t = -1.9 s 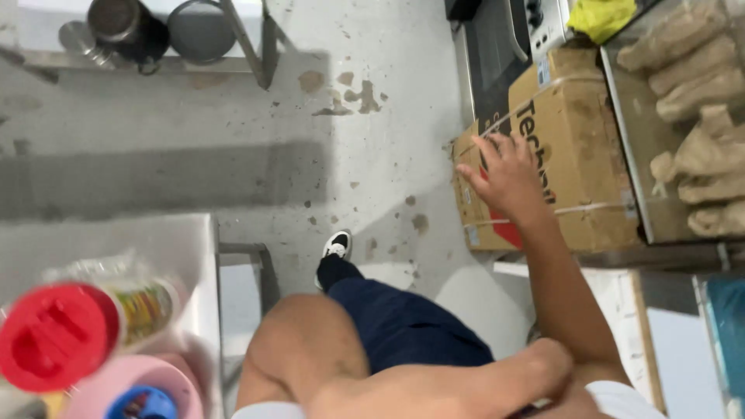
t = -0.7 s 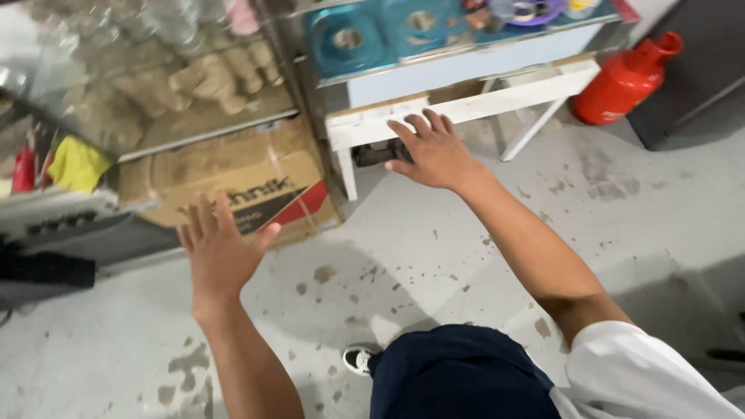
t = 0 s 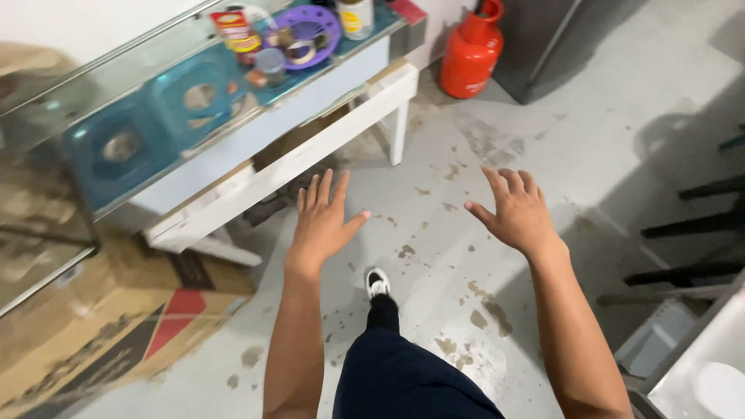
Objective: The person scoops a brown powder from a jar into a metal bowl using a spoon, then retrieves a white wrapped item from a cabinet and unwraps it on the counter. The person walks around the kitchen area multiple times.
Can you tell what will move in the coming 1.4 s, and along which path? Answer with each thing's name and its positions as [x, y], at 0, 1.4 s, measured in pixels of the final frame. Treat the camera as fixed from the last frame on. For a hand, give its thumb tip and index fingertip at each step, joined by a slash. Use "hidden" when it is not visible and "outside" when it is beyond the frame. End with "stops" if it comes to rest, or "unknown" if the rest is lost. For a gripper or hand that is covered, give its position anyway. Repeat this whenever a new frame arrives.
left hand: [366, 214]/[344, 173] outside
right hand: [469, 207]/[487, 167] outside

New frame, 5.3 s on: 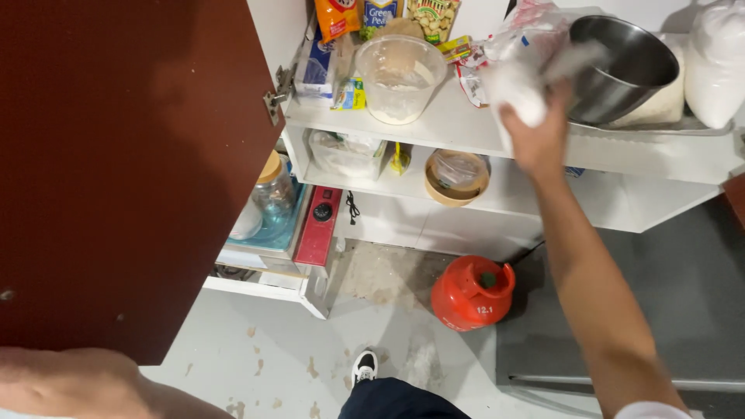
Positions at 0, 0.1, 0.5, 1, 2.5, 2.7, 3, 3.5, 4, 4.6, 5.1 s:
small plastic bag of white powder: [519, 91] [546, 152] [550, 337] outside outside outside outside outside hidden hidden hidden
white cabinet door with brown inner face: [122, 175] [121, 179] [120, 174] [337, 85] hidden hidden hidden hidden hidden hidden hidden
left hand: outside/[1, 313] [1, 372]/outside [77, 393]/[51, 317] [500, 175]/[436, 158] unknown
right hand: [505, 113]/[549, 76] [548, 167]/[559, 131] [561, 342]/[543, 322] outside/[630, 407] outside outside outside outside unknown

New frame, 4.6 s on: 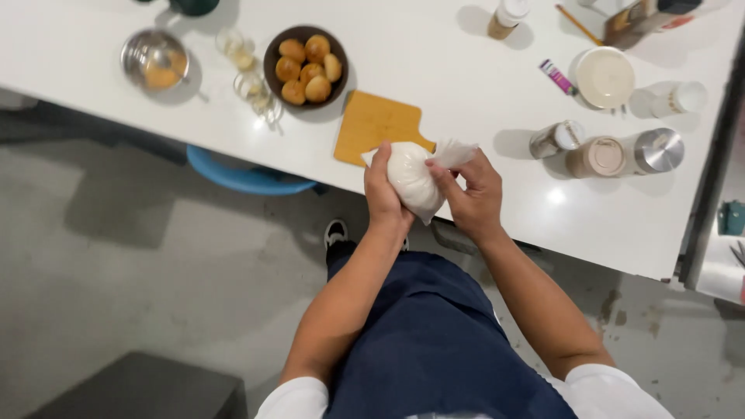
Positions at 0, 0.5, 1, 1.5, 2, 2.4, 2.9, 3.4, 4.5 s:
small plastic bag of white powder: [412, 178] [430, 166] [430, 195] [412, 189] [441, 197] [466, 182] [461, 168] [455, 160] [453, 165]
left hand: [381, 145]/[396, 142] [411, 123]/[401, 100] [437, 216]/[445, 178] [424, 204]/[422, 176] [442, 199]/[445, 184] [465, 177]/[462, 173] [465, 167]/[467, 163] [462, 168]/[462, 163] [461, 175]/[461, 167]
right hand: [433, 171]/[433, 159] [484, 146]/[473, 150] [477, 177]/[468, 180] [441, 181]/[445, 167] [454, 187]/[452, 185] [473, 171]/[472, 174] [464, 179]/[468, 172] stops

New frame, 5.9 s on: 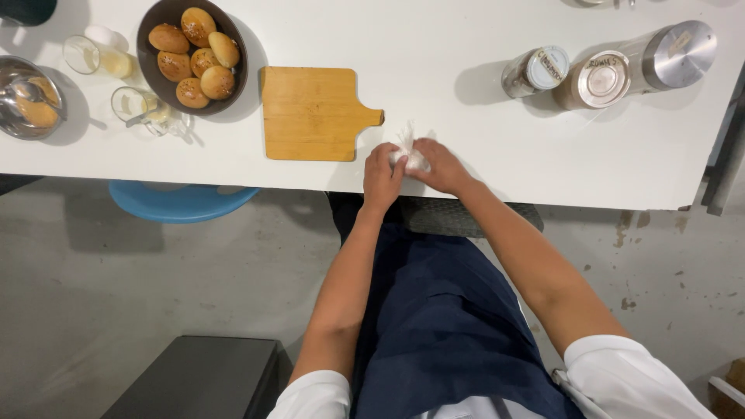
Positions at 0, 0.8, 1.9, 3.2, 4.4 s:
small plastic bag of white powder: [405, 158] [354, 218] [138, 289] [154, 285] [163, 260]
left hand: [404, 158]/[395, 148] [356, 229]/[359, 185] [169, 318]/[149, 278] [100, 295]/[65, 277] [176, 300]/[181, 224]
right hand: [410, 172]/[415, 145] [393, 215]/[373, 205] [181, 283]/[161, 280] [196, 271]/[164, 252] [216, 267]/[174, 271]

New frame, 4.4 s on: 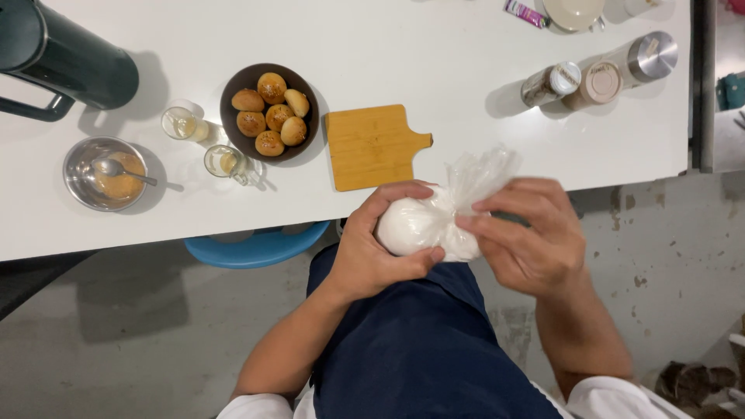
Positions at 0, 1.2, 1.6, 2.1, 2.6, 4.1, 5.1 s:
small plastic bag of white powder: [424, 226] [412, 252] [421, 252] [417, 248] [412, 240] [503, 171] [704, 189]
left hand: [439, 258]/[428, 195] [429, 275]/[416, 219] [430, 280]/[418, 223] [430, 267]/[416, 222] [437, 262]/[403, 217] [477, 174]/[471, 124] outside
right hand: [470, 222]/[467, 217] [450, 230]/[446, 228] [450, 253]/[459, 226] [481, 207]/[478, 195] [469, 219]/[474, 214] [488, 163]/[490, 154] outside

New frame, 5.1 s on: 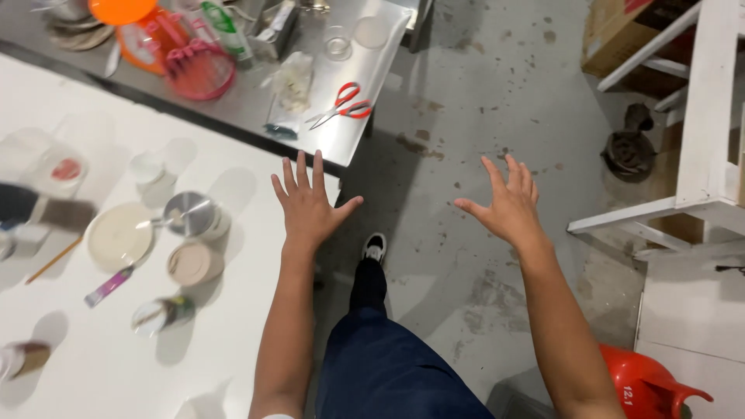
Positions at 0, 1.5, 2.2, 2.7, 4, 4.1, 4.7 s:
left hand: [360, 201]/[315, 151] outside outside outside outside outside outside
right hand: [456, 206]/[485, 160] outside outside outside outside outside outside

